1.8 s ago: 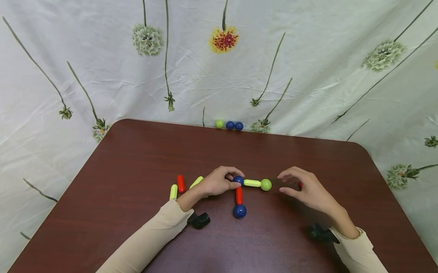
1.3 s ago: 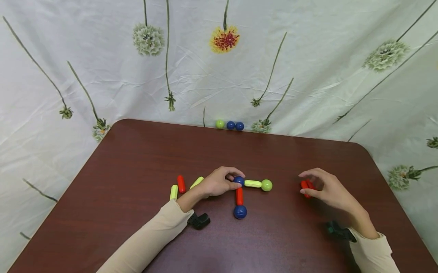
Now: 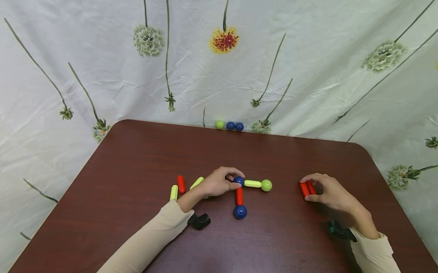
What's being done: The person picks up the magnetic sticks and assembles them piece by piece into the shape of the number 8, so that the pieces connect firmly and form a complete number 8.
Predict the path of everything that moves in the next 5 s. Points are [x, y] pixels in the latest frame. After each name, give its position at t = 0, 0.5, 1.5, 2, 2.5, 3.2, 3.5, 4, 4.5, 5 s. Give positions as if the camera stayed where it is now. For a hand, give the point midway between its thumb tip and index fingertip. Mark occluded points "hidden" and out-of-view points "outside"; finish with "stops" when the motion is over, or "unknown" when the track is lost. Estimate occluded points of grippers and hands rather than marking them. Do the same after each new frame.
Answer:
red magnetic stick: [305, 190] [297, 191] [276, 199] [272, 202] [272, 202] [271, 202] stops
right hand: [294, 190] [284, 190] [266, 200] [262, 203] [261, 205] [259, 203] [259, 203] [260, 204] [262, 196] [260, 176]

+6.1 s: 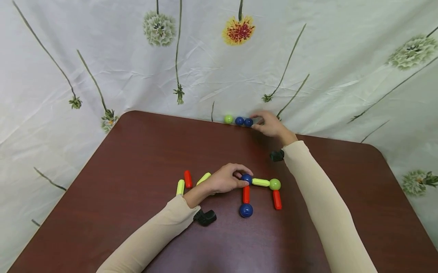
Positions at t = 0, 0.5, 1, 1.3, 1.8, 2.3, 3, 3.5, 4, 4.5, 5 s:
blue magnetic ball: [248, 122] [248, 123] [250, 123] [249, 122] [251, 124] [258, 124] [273, 155] [284, 189] [288, 213] [282, 216] [279, 214]
right hand: [242, 122] [239, 122] [239, 123] [239, 122] [240, 125] [244, 125] [258, 156] [269, 189] [274, 212] [268, 215] [265, 214]

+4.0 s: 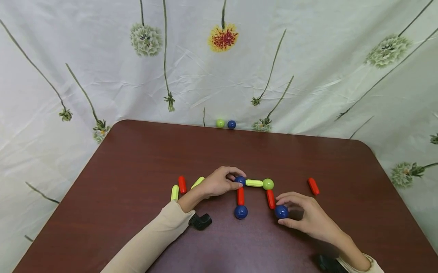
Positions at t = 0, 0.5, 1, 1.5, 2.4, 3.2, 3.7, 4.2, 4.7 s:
blue magnetic ball: [281, 212] [276, 215] [273, 214] stops
left hand: [235, 182] [235, 182] [235, 182] [235, 182] [235, 182] [225, 176] [186, 181] [173, 198] [167, 199]
right hand: [268, 212] [263, 215] [259, 214] [261, 213] [260, 195] stops

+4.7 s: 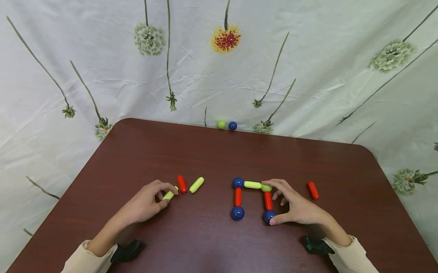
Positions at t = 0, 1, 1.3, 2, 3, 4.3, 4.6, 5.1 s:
yellow-green magnetic stick: [170, 194] [181, 204] [205, 207] [239, 203] [258, 214] [254, 214] stops
left hand: [165, 198] [176, 210] [197, 213] [234, 207] [249, 217] [245, 213] [242, 206] [215, 182]

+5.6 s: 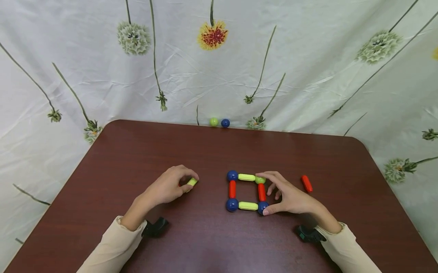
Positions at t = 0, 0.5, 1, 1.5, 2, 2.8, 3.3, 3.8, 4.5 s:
yellow-green magnetic stick: [192, 183] [191, 184] [192, 184] [194, 181] [207, 185] [215, 213] [224, 223] [229, 227] [231, 224]
left hand: [186, 184] [185, 184] [187, 184] [189, 182] [202, 185] [213, 214] [221, 221] [226, 227] [228, 225]

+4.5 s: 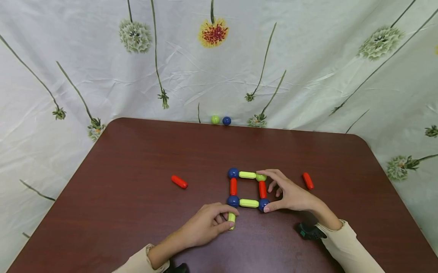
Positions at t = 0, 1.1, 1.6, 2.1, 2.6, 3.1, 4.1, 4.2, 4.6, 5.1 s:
lime green magnetic ball: [216, 120] [216, 120] [216, 120] [216, 120] [216, 119] [215, 119] [222, 140] [222, 148] [220, 183] [220, 223]
left hand: [228, 221] [214, 181] [204, 134] [207, 119] [212, 119] [211, 120] [219, 142] [218, 151] [216, 186] [215, 226]

